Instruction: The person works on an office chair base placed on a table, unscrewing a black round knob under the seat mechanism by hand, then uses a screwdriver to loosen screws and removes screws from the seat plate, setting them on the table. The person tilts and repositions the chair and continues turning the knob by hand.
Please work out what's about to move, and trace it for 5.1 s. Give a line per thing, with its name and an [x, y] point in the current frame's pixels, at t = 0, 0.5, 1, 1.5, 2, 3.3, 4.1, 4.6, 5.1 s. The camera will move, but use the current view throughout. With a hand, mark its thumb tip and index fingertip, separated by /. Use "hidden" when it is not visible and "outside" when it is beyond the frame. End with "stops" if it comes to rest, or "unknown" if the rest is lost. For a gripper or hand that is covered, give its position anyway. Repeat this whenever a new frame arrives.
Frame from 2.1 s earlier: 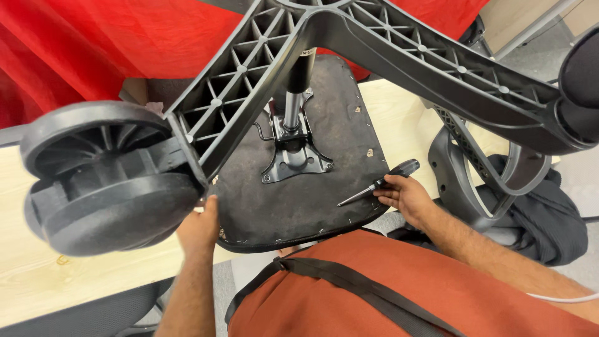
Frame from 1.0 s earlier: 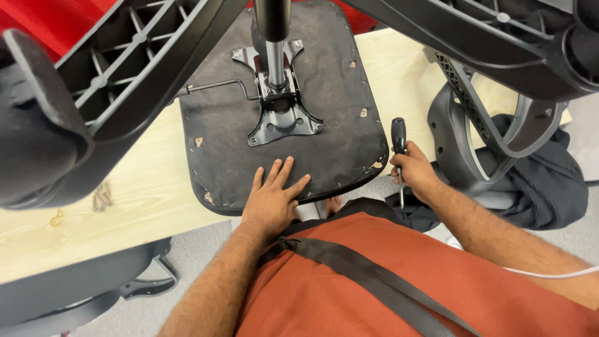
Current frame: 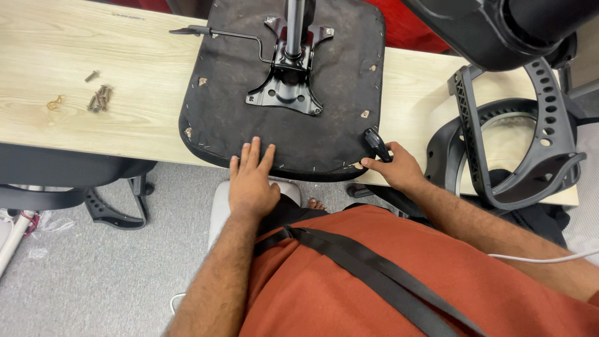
black office chair seat with wheeled base: [291, 70] [287, 72] [286, 79] [292, 99] [289, 106] [276, 82] [263, 83] [271, 99] [259, 88]
black-handled screwdriver: [380, 150] [379, 144] [366, 148] [371, 123] [373, 115] [393, 64] [365, 141] [364, 125] [340, 151]
left hand: [271, 185]/[270, 145] [305, 84]/[259, 39] unknown
right hand: [363, 162]/[382, 153] [367, 152]/[373, 153] [353, 172]/[361, 165] [348, 129]/[356, 135] [349, 120]/[356, 132] [376, 67]/[385, 66] [349, 150]/[357, 156] [349, 127]/[352, 141] [323, 168]/[330, 172]

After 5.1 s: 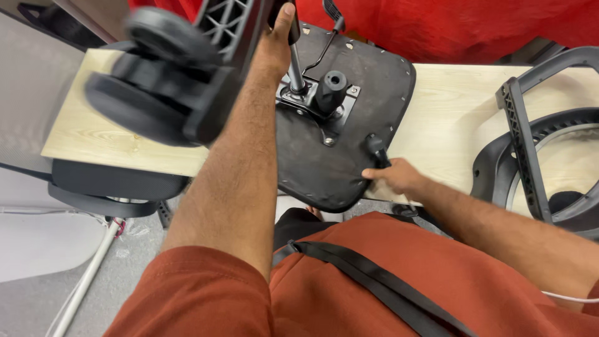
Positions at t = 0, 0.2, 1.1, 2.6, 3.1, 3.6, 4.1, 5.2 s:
black office chair seat with wheeled base: [299, 101] [303, 94] [309, 93] [333, 99] [331, 99] [346, 95] [349, 98] [354, 109]
black-handled screwdriver: [383, 159] [358, 168] [418, 85] [440, 149] [444, 165] [460, 180] [475, 171] [436, 143]
left hand: [284, 4]/[277, 3] [292, 1]/[285, 3] [310, 6]/outside [291, 46]/[285, 39] [309, 44]/[302, 46] [351, 31]/[339, 41] [378, 33]/[357, 17] [368, 137]/[365, 130]
right hand: [364, 176]/[373, 180] [358, 184]/[365, 184] [409, 94]/[412, 74] [418, 150]/[427, 164] [425, 166]/[439, 177] [438, 179]/[449, 195] [451, 170]/[459, 181] [426, 151]/[439, 131]

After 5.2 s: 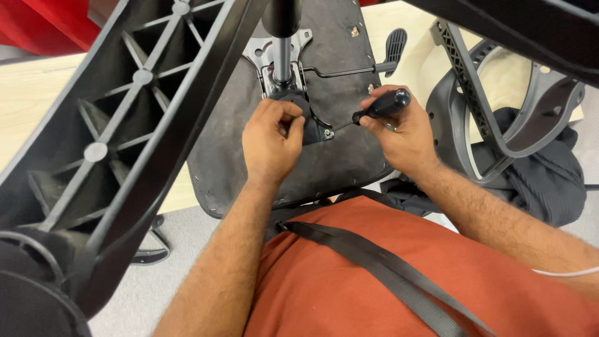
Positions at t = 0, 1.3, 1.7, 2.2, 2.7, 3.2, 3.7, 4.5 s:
black-handled screwdriver: [373, 111] [350, 120] [344, 118] [326, 114] [333, 118] [331, 117] [332, 123] [339, 121]
left hand: [302, 119]/[297, 112] [364, 130]/[355, 107] [369, 132]/[355, 95] [344, 120]/[336, 96] [364, 131]/[340, 101] [348, 124]/[347, 102] [362, 136]/[344, 106] [355, 134]/[341, 111]
right hand: [364, 122]/[373, 98] [343, 140]/[341, 115] [346, 136]/[342, 116] [334, 143]/[329, 105] [337, 138]/[330, 111] [333, 144]/[327, 109] [338, 142]/[329, 118] [336, 149]/[330, 112]

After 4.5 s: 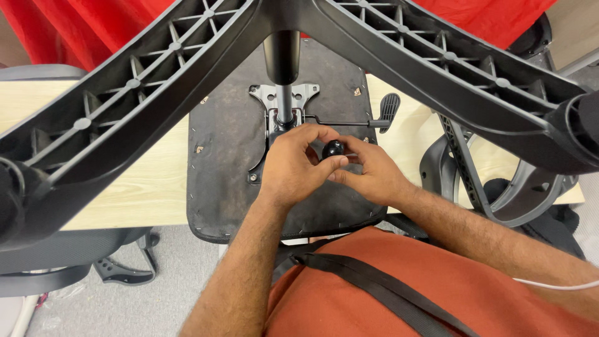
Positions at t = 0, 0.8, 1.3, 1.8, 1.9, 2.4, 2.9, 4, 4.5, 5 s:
left hand: [344, 162]/[334, 141] [351, 162]/[338, 129] [345, 155]/[345, 134] [347, 160]/[346, 124] [343, 157]/[347, 127] [351, 161]/[343, 137] [342, 154]/[347, 132] [343, 157]/[340, 133] [347, 160]/[338, 126] [341, 153]/[344, 132]
right hand: [329, 176]/[328, 143] [336, 170]/[330, 148] [331, 171]/[332, 145] [338, 165]/[333, 147] [337, 164]/[332, 150] [336, 170]/[334, 149] [336, 164]/[333, 145] [331, 168]/[333, 140] [340, 165]/[335, 141] [335, 169]/[331, 140]

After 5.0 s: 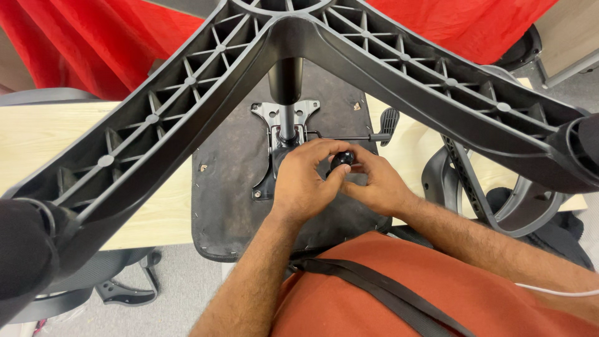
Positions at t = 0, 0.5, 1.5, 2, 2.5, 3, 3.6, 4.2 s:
left hand: [346, 167]/[348, 147] [354, 174]/[344, 148] [354, 178]/[343, 155] [344, 173]/[349, 145] [354, 179]/[344, 156] [345, 171]/[351, 142] [354, 178]/[347, 141] [348, 172]/[341, 149]
right hand: [340, 182]/[334, 153] [344, 178]/[341, 156] [344, 183]/[338, 158] [338, 180]/[335, 169] stops

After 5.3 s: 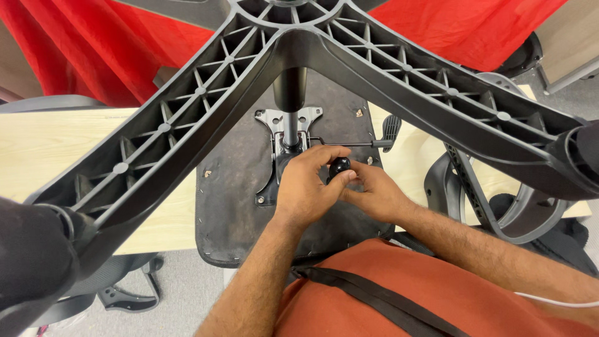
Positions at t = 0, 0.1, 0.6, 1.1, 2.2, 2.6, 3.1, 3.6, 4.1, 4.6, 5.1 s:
left hand: [351, 175]/[347, 151] [355, 178]/[346, 151] [365, 190]/[349, 153] [352, 180]/[352, 150] [345, 180]/[353, 152] [348, 176]/[349, 153] [359, 183]/[347, 146] [353, 180]/[356, 153] [359, 183]/[346, 158] [348, 175]/[355, 152] [357, 182]/[353, 157]
right hand: [336, 190]/[336, 173] [338, 191]/[337, 173] [343, 188]/[337, 173] [341, 186]/[333, 174] [343, 185]/[335, 172] [340, 188]/[336, 167] [344, 186]/[336, 173] [340, 188]/[336, 172] [344, 188]/[340, 166] [342, 182]/[336, 168] [343, 186]/[340, 161]

